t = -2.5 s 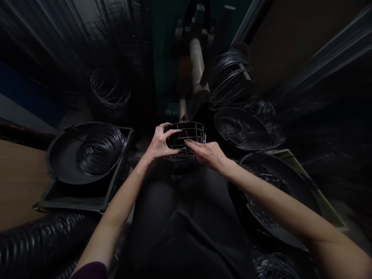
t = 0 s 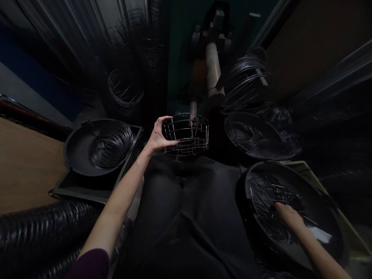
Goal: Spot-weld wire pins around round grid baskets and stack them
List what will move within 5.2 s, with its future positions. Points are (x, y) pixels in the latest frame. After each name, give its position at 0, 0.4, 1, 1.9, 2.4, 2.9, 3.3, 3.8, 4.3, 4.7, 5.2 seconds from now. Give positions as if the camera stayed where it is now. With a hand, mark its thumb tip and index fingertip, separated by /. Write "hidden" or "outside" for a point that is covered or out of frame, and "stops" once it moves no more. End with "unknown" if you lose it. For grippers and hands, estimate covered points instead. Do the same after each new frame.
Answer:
round wire grid basket: (185, 136) (186, 137) (198, 143) (200, 141) (199, 136) (198, 135) (195, 130) (192, 128) (188, 140) (195, 142) (199, 143)
short wire pin: hidden hidden (212, 154) (200, 140) (198, 132) (201, 131) hidden hidden hidden hidden hidden
short wire pin: hidden hidden hidden hidden hidden hidden hidden hidden hidden (214, 154) (199, 140)
left hand: (179, 142)/(171, 119) (178, 145)/(173, 125) (192, 153)/(194, 134) (192, 150)/(193, 133) (192, 143)/(192, 126) (195, 139)/(192, 121) (194, 130)/(191, 113) (180, 139)/(170, 119) (181, 146)/(173, 122) (188, 150)/(188, 132) (192, 152)/(193, 134)
right hand: (273, 210)/(274, 214) (260, 211)/(265, 215) (214, 162)/(209, 150) (202, 151)/(196, 145) (202, 142)/(197, 136) (207, 136)/(207, 134) (206, 125)/(206, 126) (257, 199)/(259, 200) (272, 195)/(275, 198) (221, 159)/(218, 157) (201, 151)/(195, 145)

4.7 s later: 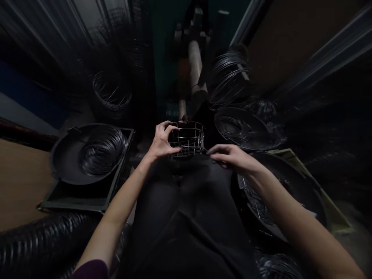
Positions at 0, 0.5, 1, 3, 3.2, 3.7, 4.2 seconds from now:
short wire pin: (205, 150) (189, 138) (189, 130) hidden hidden hidden hidden
short wire pin: hidden hidden hidden hidden (205, 154) (189, 138) (189, 131)
left hand: (180, 148)/(178, 130) (184, 150)/(183, 132) (184, 141)/(183, 124) (172, 147)/(165, 127) (179, 151)/(180, 133) (181, 148)/(181, 130) (181, 143)/(182, 125)
right hand: (210, 154)/(208, 153) (192, 148)/(186, 143) (192, 140)/(187, 136) unknown

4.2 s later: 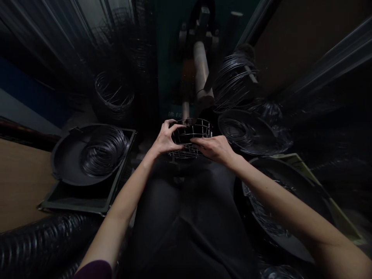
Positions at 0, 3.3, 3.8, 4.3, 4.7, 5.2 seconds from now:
round wire grid basket: (191, 139) (93, 267) (94, 268) hidden hidden hidden
round wire grid basket: hidden hidden hidden hidden (184, 192) (184, 176)
thin wire ring: hidden hidden hidden hidden (232, 76) (245, 121)
left hand: (183, 146)/(184, 128) (76, 262)/(80, 257) (109, 270)/(108, 272) (134, 191)/(136, 186) (165, 169)/(168, 166) (166, 154)/(170, 152)

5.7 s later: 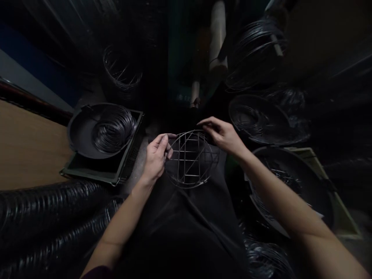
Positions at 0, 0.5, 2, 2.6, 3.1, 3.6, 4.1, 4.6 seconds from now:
left hand: (174, 133)/(178, 135) (165, 134)/(166, 127) (178, 162)/(168, 149) (176, 165)/(169, 149) (174, 151)/(165, 138) (177, 156)/(170, 141) (172, 151)/(171, 141) (174, 160)/(169, 147)
right hand: (200, 124)/(195, 121) (205, 132)/(200, 125) (206, 147)/(202, 137) (217, 164)/(219, 148) (220, 158)/(218, 152) (224, 152)/(221, 147) (220, 149)/(216, 143) (210, 174)/(221, 152)

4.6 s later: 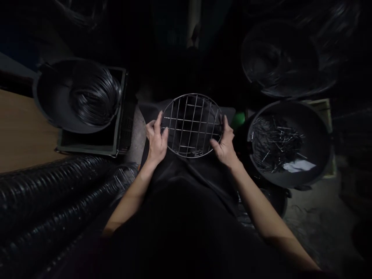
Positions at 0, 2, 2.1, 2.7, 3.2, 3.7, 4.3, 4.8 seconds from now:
thin wire ring: hidden (276, 59) (266, 79) (187, 121) (189, 125) stops
left hand: (167, 128)/(160, 113) (46, 103)/(53, 107) (35, 115)/(31, 112) (162, 95)/(166, 93) (173, 102)/(177, 95) (173, 104)/(177, 99) (171, 101)/(174, 97) (175, 99)/(178, 93)
right hand: (208, 139)/(223, 113) (285, 60)/(282, 69) (279, 67)/(275, 72) (199, 155)/(194, 153) (218, 131)/(218, 123) (211, 143)/(213, 137) (193, 151)/(211, 138) (219, 132)/(219, 123)

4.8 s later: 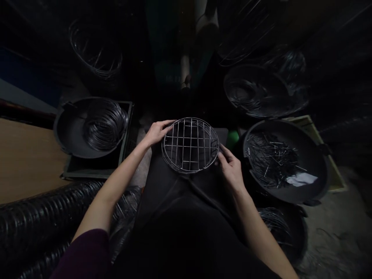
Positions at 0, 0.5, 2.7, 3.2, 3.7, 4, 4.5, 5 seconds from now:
round wire grid basket: (190, 145) (190, 145) (189, 133) (189, 130) (188, 133) (190, 125) (192, 115) (192, 110)
short wire pin: hidden hidden hidden hidden hidden (205, 128) (193, 111) (193, 102)
left hand: (176, 125)/(178, 119) (177, 126)/(178, 121) (182, 142)/(181, 114) (183, 141)/(178, 113) (182, 141)/(181, 117) (184, 136)/(189, 112) (182, 126)/(183, 100) (182, 119)/(184, 94)
right hand: (217, 150)/(217, 142) (214, 156)/(215, 149) (254, 169)/(257, 172) (256, 174)/(263, 177) unknown

